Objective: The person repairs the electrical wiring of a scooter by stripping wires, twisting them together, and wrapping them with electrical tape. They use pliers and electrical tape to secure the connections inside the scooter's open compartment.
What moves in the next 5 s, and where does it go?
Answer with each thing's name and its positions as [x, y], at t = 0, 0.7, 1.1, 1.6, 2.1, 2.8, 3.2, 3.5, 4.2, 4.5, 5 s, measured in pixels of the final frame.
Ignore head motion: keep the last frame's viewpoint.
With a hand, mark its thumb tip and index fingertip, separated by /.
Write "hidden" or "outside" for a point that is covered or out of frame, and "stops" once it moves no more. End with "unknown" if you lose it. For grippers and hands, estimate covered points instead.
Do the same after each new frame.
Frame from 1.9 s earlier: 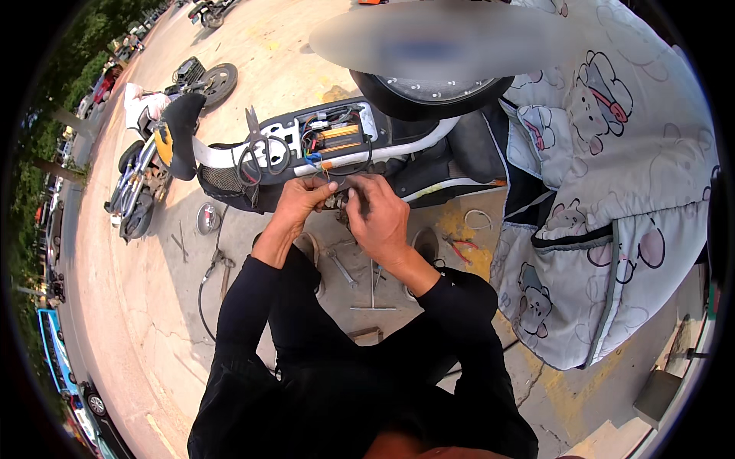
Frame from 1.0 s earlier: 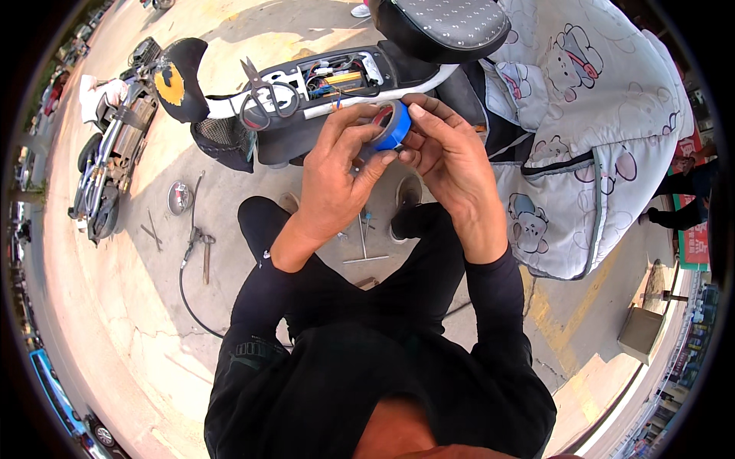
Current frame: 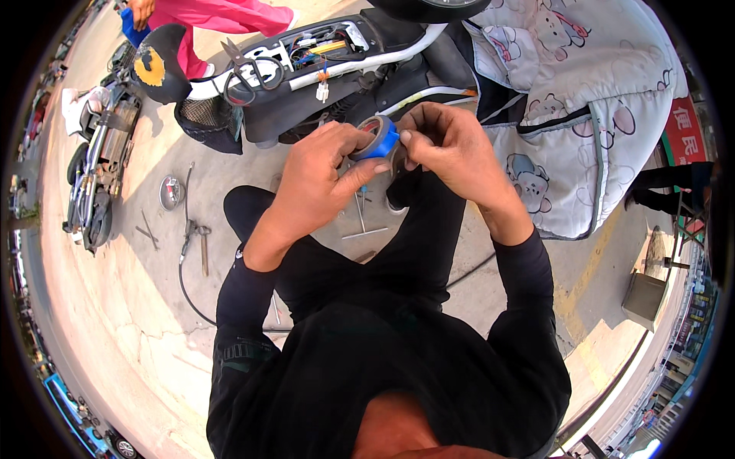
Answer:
blue electrical tape roll: [376, 138] [367, 141] [388, 168] [398, 200] [377, 137] hidden hidden hidden hidden [363, 126] [359, 130]
long blue tape strip: hidden hidden hidden hidden hidden outside outside [384, 15] [388, 48] [379, 74] [391, 34]
left hand: [385, 169]/[372, 143] [369, 156]/[356, 156] [376, 156]/[375, 156] [405, 171]/[410, 181] [388, 164]/[381, 140] outside/[388, 21] [394, 3]/[389, 29] [373, 47]/[378, 64] [363, 124]/[368, 136] [368, 133]/[370, 138] [374, 155]/[372, 138]
right hand: [398, 138]/[398, 138] [431, 137]/[434, 132] [422, 181]/[413, 158] [427, 207]/[432, 192] [395, 125]/[406, 115] outside outside outside outside outside [247, 83]/[258, 69]

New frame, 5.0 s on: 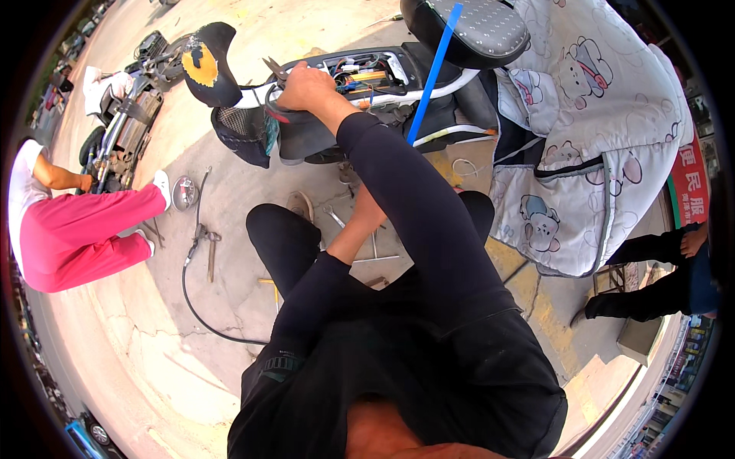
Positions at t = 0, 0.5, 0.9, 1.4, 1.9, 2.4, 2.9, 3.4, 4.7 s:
blue electrical tape roll: [392, 161] [388, 165] [385, 169] [299, 125] [273, 84] stops
large black scissors: [279, 90] [461, 210] [426, 196] [426, 221] [450, 226] [479, 228] [483, 220] [476, 158] [485, 20]
long blue tape strip: [434, 73] [417, 94] [417, 97] [443, 50] [443, 50] [443, 50] [440, 45] [436, 72] [445, 45]
left hand: [403, 187]/[402, 171] [387, 166]/[391, 171] [388, 173]/[388, 180] [312, 143]/[306, 133] [299, 99]/[293, 88] [398, 90]/[395, 68] [406, 94]/[400, 87] [408, 121]/[407, 126] [376, 216]/[379, 208]
right hand: [287, 99]/[298, 86] [445, 218]/[446, 198] [424, 197]/[436, 184] [415, 231]/[417, 233] [441, 234]/[434, 230] [470, 234]/[463, 228] [476, 227]/[469, 220] [465, 162]/[467, 164] [480, 7]/outside

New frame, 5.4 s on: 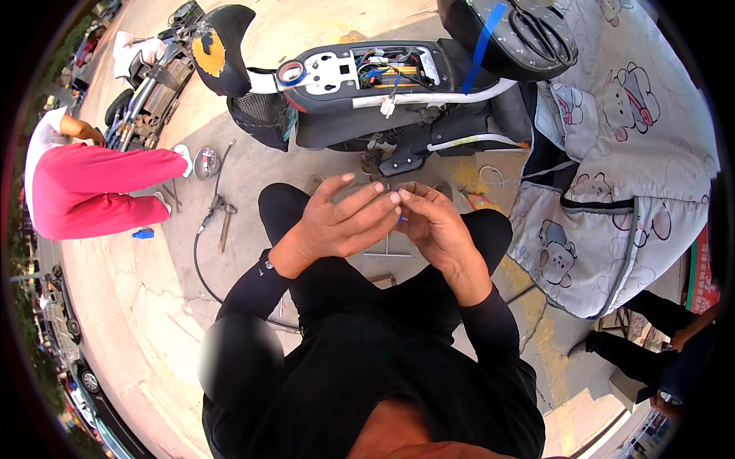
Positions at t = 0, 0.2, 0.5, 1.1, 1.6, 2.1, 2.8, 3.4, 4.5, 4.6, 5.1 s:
small blue tape piece: [393, 206] [392, 202] [375, 217] [364, 226] [383, 199] [390, 185] [414, 90] [413, 79] [410, 97] stops
wires with white connector: [388, 106] [388, 106] [388, 106] [388, 106] [388, 106] [388, 106] [389, 106] [405, 116] [401, 109] [401, 111] [403, 120]
left hand: [385, 215]/[394, 214] [383, 220]/[395, 219] [354, 213]/[361, 209] [354, 231]/[367, 227] [369, 235]/[368, 214] [385, 191]/[386, 181] [378, 94]/[377, 91] [406, 92]/[412, 89] [396, 93]/[393, 91] [396, 92]/[393, 90] [404, 94]/[407, 97]
right hand: [407, 190]/[395, 192] [413, 180]/[394, 183] [400, 189]/[372, 206] [375, 212]/[358, 217] [387, 198]/[378, 200] [394, 190]/[389, 193] [414, 94]/[414, 95] [416, 81]/[417, 80] [416, 99]/[414, 99] stops

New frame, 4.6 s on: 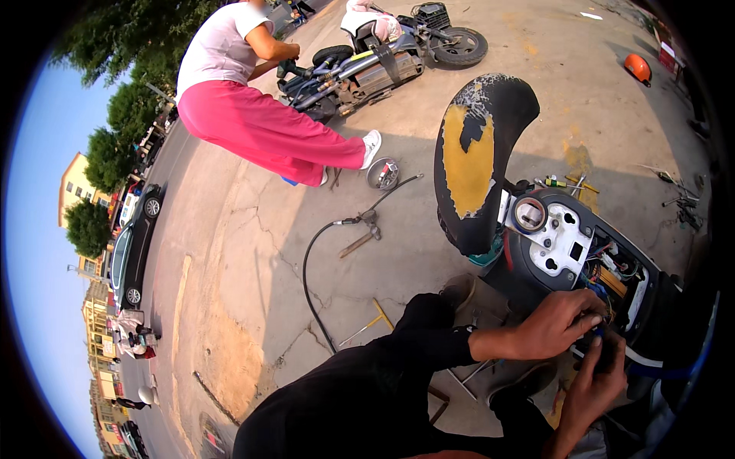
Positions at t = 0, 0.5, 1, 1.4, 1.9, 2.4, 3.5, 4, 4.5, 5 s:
small blue tape piece: [599, 330] [602, 330] [603, 333] [603, 331] [611, 330] [624, 333] [601, 322] [598, 327] hidden hidden
left hand: [595, 319]/[595, 309] [598, 324]/[598, 321] [591, 322]/[593, 314] [591, 322]/[596, 312] [595, 326]/[593, 321] [594, 339]/[597, 326] [591, 332]/[600, 315] [588, 333]/[594, 328] [583, 337]/[589, 333] [591, 331]/[592, 326]
right hand: [600, 340]/[601, 332] [604, 339]/[605, 331] [602, 339]/[602, 331] [603, 339]/[604, 330] [612, 336]/[609, 334] [621, 339]/[617, 335] [598, 329]/[599, 334] [596, 332]/[598, 333] [598, 333]/[593, 334] [600, 336]/[603, 334]

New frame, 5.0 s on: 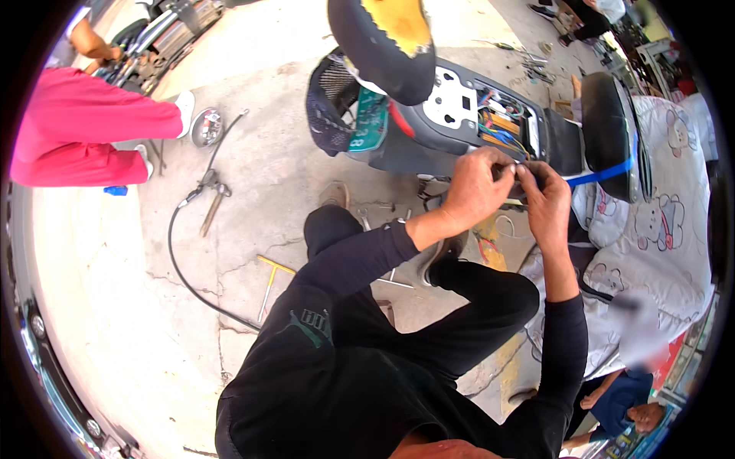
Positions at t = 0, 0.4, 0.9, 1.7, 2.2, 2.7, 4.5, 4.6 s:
left hand: [510, 169]/[507, 165] [512, 173]/[504, 166] [509, 188]/[511, 177] [512, 178]/[509, 166] [512, 174]/[510, 166] [513, 173]/[505, 168] [500, 176]/[496, 168] [493, 173]/[490, 164]
right hand: [520, 170]/[519, 168] [525, 165]/[521, 169] [526, 166]/[519, 172] [527, 165]/[520, 173] [527, 165]/[522, 169] [524, 165]/[525, 172] [511, 162]/[506, 170] [506, 163]/[502, 170]

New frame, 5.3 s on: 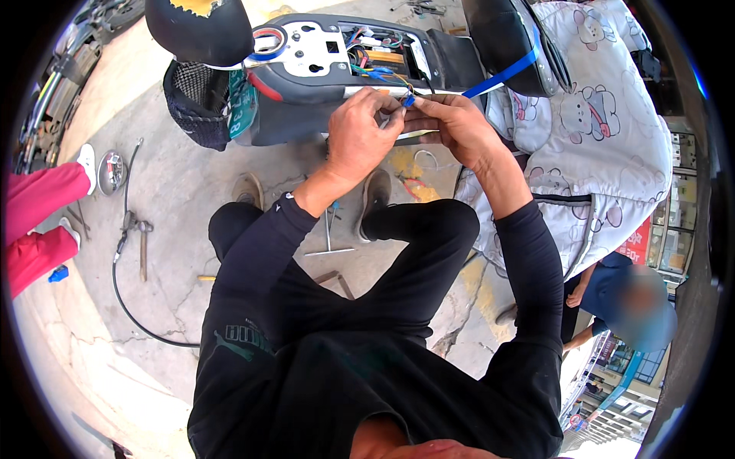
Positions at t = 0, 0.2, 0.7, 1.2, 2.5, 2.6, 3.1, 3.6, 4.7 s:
large black scissors: [554, 57] [554, 57] [554, 57] [554, 57] [554, 57] [554, 57] [554, 57] [526, 41] [480, 136]
small blue tape piece: [409, 101] [401, 98] [405, 101] [409, 105] [408, 103] [405, 104] [403, 99] [403, 83] [403, 83]
wires with white connector: [407, 106] [403, 105] [401, 115] [401, 131] [398, 134] [393, 136] [391, 131] [389, 109] [389, 109]
left hand: [398, 111]/[391, 106] [400, 114]/[393, 111] [400, 110]/[394, 100] [401, 103]/[405, 105] [388, 96]/[392, 105] [391, 96]/[393, 104] [382, 88]/[387, 108] [424, 185]/[419, 175] [436, 102]/[435, 105]
right hand: [418, 96]/[406, 106] [406, 100]/[402, 107] [408, 110]/[393, 111] [417, 123]/[403, 115] [438, 157]/[422, 152] [430, 159]/[416, 157] [437, 165]/[423, 164] [538, 51]/[545, 53] [476, 135]/[484, 134]

